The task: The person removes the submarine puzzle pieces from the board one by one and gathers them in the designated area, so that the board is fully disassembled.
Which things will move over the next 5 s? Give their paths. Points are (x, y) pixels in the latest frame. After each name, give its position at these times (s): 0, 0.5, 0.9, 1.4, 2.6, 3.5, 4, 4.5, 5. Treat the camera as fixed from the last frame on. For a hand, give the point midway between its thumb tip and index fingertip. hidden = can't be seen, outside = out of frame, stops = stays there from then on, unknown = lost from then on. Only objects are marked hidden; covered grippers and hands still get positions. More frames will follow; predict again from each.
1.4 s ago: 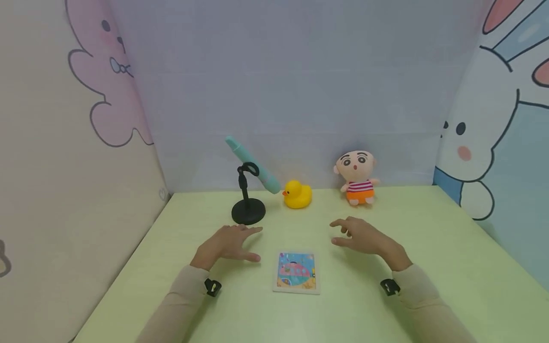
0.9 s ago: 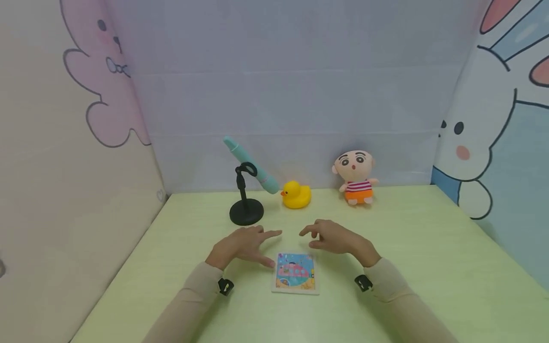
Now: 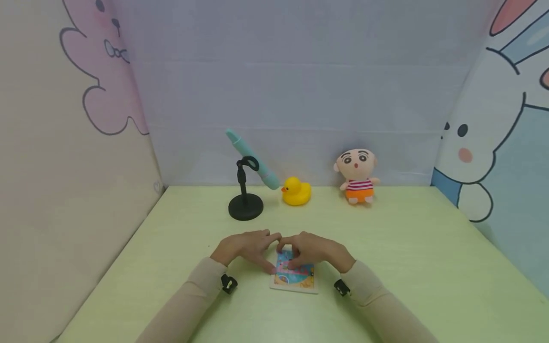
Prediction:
blue and purple corner puzzle piece: (283, 256) (283, 256) (283, 256) (282, 256) (282, 256) (282, 257) (291, 251) (310, 242) (322, 235)
right hand: (282, 261) (282, 260) (282, 260) (283, 259) (285, 258) (284, 256) (292, 248) (310, 235) (323, 231)

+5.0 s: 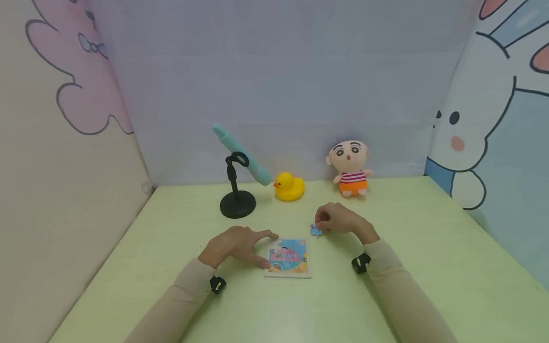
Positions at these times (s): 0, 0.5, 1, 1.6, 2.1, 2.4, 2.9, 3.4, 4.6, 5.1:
blue edge puzzle piece with dark spot: (288, 244) (288, 244) (288, 244) (288, 244) (288, 244) (288, 244) (285, 240) (288, 242) (310, 230) (326, 227)
right hand: (316, 226) (323, 224) (323, 226) (320, 224) (299, 234) (286, 243) (281, 248) (283, 248) (306, 227) (321, 222)

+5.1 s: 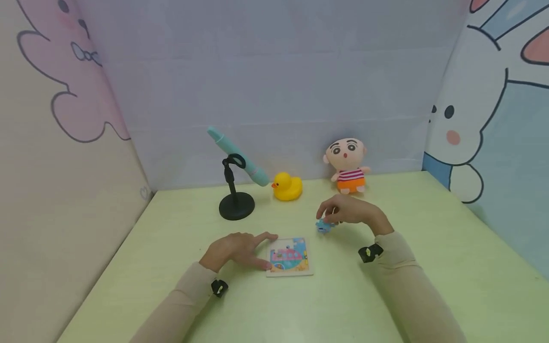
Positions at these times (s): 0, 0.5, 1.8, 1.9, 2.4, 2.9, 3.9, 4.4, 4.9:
blue edge puzzle piece with dark spot: (324, 225) (335, 226) (341, 228) stops
light blue corner puzzle piece: (299, 244) (299, 244) (299, 244) (299, 244) (299, 244) (298, 245) (300, 243) (301, 243) (318, 229)
right hand: (320, 221) (331, 221) (328, 223) (326, 222) (307, 234) (298, 248) (296, 240) (298, 238) (311, 226)

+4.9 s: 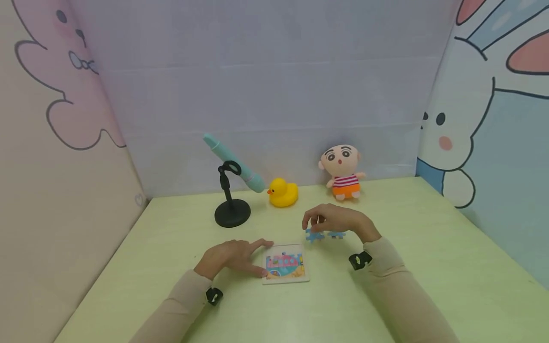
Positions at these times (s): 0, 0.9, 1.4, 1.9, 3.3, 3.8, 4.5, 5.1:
light blue corner puzzle piece: (313, 234) (347, 228) (352, 231) stops
right hand: (306, 231) (344, 222) (348, 226) (349, 227) (316, 222) (292, 237) (275, 263) (274, 261)

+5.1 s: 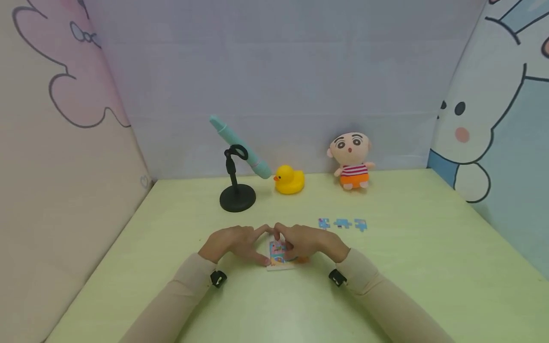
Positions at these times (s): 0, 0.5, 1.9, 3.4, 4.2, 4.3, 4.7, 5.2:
pink and blue edge puzzle piece: (277, 247) (279, 243) (327, 235) stops
right hand: (279, 250) (276, 241) (327, 230) (326, 233) (288, 246) stops

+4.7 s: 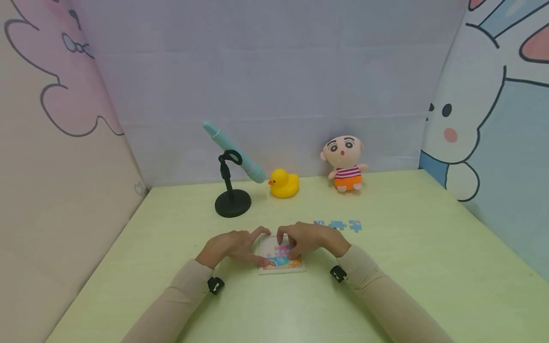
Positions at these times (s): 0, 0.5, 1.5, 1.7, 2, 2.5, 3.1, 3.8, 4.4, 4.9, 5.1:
pink submarine center puzzle piece: (282, 252) (282, 252) (282, 252) (282, 251) (283, 250) (285, 247) (290, 243) (313, 234) (329, 233) (339, 238) (339, 239)
right hand: (282, 251) (282, 251) (282, 250) (282, 250) (282, 248) (282, 247) (289, 238) (310, 229) (327, 227) (336, 232) (337, 233)

